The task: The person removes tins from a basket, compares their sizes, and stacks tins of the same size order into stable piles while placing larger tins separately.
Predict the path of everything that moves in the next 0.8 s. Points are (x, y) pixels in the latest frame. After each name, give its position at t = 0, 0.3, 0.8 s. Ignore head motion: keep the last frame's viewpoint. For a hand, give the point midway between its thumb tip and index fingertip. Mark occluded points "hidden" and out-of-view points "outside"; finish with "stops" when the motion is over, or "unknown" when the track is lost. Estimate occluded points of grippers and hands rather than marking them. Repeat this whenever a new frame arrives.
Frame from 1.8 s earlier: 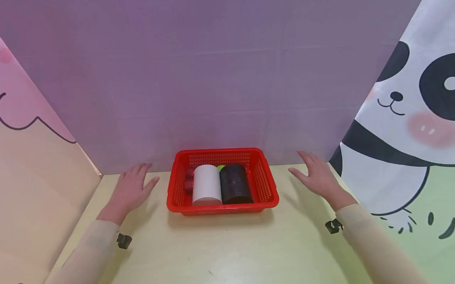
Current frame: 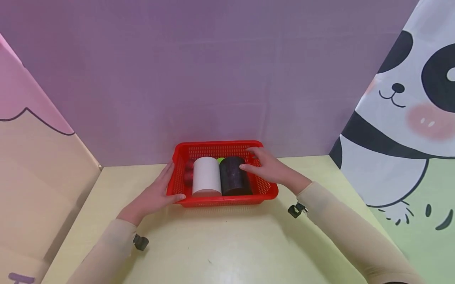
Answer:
right hand: (253, 160) (246, 160) (239, 163)

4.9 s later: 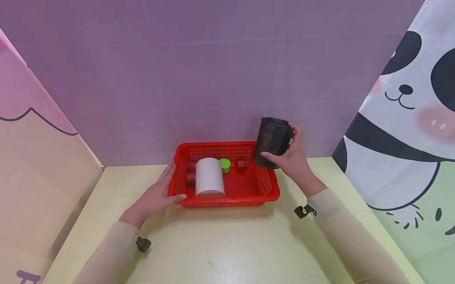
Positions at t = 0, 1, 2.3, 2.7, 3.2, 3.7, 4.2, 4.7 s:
large black tin: (272, 143) (291, 142) (286, 154) stops
right hand: (282, 139) (297, 141) (293, 152) (294, 153) (295, 154) (296, 157) (297, 155) (305, 147)

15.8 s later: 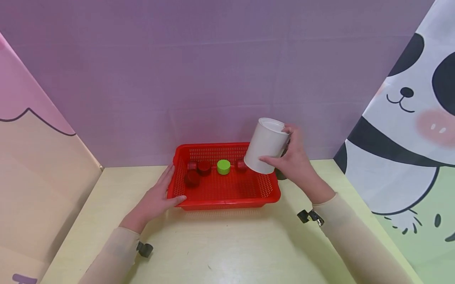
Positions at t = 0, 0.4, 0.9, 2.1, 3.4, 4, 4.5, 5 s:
large white tin: (267, 146) (288, 141) (308, 139) (326, 144) (312, 155) stops
right hand: (279, 144) (301, 140) (320, 138) (334, 146) (319, 155) stops

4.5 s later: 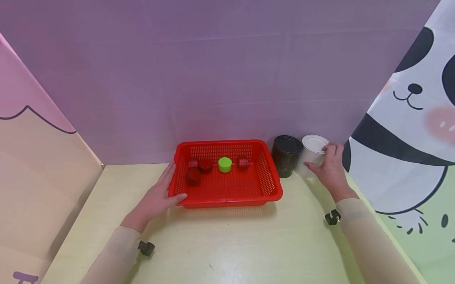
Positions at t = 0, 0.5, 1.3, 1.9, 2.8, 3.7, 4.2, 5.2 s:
right hand: (320, 156) (320, 156) (310, 146) (268, 149) (248, 158) (249, 163) stops

